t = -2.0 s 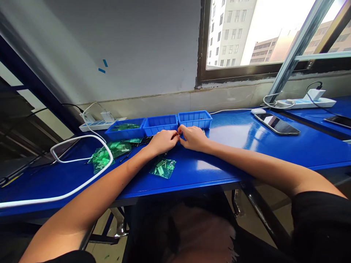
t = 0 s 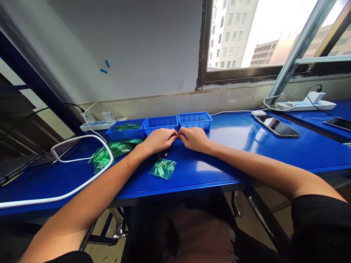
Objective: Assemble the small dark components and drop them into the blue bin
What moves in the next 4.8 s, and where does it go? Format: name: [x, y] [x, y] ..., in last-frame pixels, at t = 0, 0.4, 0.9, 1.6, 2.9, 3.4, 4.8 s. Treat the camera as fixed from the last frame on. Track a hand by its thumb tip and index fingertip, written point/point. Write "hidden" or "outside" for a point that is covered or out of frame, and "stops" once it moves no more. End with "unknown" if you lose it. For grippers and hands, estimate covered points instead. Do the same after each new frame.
left hand: [175, 137]/[177, 137] [175, 137]/[176, 138] [175, 138]/[175, 140] [175, 135]/[177, 137] [176, 138]/[176, 137] [176, 139]/[177, 145] [174, 141]/[175, 144]

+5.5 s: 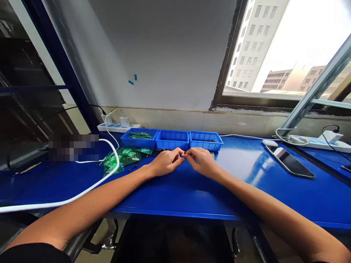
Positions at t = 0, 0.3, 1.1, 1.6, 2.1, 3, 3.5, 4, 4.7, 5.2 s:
small dark connector with gold tip: [183, 156] [182, 156] [182, 153] [214, 130] hidden hidden hidden hidden hidden hidden
small dark connector with gold tip: hidden hidden hidden hidden [163, 158] [180, 157] [181, 157] [182, 157] [182, 154] [182, 154]
tiny metal pin: hidden hidden hidden hidden [192, 149] [183, 156] [184, 157] [184, 157] [185, 155] hidden
left hand: [185, 159]/[183, 158] [184, 160]/[182, 162] [182, 158]/[181, 163] [160, 151]/[157, 153] [156, 162]/[160, 163] [182, 161]/[180, 157] [181, 159]/[181, 161] [182, 159]/[182, 161] [182, 158]/[182, 156] [181, 158]/[180, 155]
right hand: [184, 155]/[184, 159] [183, 156]/[185, 159] [185, 156]/[183, 156] [216, 131]/[217, 130] [190, 150]/[191, 151] [183, 159]/[182, 160] [184, 159]/[184, 161] [182, 159]/[184, 160] [185, 156]/[186, 158] [185, 155]/[187, 156]

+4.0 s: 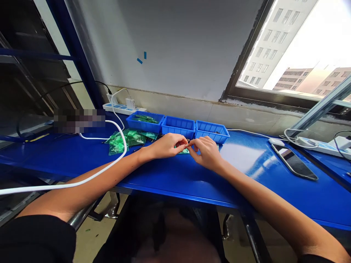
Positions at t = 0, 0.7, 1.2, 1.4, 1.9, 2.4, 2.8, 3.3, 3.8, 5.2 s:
right hand: [187, 146]/[189, 148] [191, 144]/[191, 147] [190, 144]/[191, 145] [190, 144]/[191, 145] [187, 146]/[190, 147] [187, 148]/[188, 149] [188, 148]/[188, 150] [188, 149]/[186, 150] [188, 151]/[187, 151] [188, 152]/[191, 158]

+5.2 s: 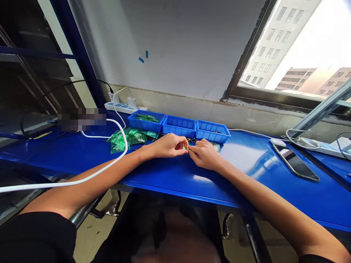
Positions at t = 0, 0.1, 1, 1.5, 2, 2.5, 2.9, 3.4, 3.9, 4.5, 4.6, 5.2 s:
small dark connector with gold tip: [187, 148] [187, 148] [188, 149] [187, 149] [187, 149] [187, 149] [187, 150] [186, 146] [187, 145] [180, 141] [180, 141] [171, 135]
left hand: [187, 152]/[186, 151] [187, 153]/[186, 151] [187, 153]/[186, 151] [187, 153]/[186, 151] [186, 154]/[185, 152] [186, 153]/[185, 152] [186, 155]/[184, 153] [185, 149]/[185, 147] [185, 148]/[185, 146] [179, 144]/[182, 145] [178, 144]/[181, 145] [174, 135]/[177, 137]
right hand: [188, 151]/[191, 157] [188, 151]/[191, 157] [189, 152]/[193, 159] [188, 152]/[193, 159] [188, 153]/[192, 159] [189, 152]/[193, 159] [189, 152]/[191, 158] [189, 146]/[188, 148] stops

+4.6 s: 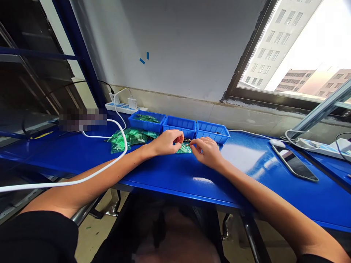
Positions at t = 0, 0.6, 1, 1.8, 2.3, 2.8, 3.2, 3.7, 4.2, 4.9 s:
small dark connector with gold tip: [179, 142] [171, 135] [165, 146] [177, 145] [185, 144] [185, 144] [187, 141] [186, 145] stops
left hand: [178, 144]/[181, 146] [174, 136]/[176, 137] [161, 127]/[166, 128] [173, 141]/[175, 138] [185, 146]/[183, 145] [185, 149]/[183, 150] [184, 146]/[183, 149] [184, 148]/[184, 151] [186, 150]/[185, 147] [185, 149]/[184, 148]

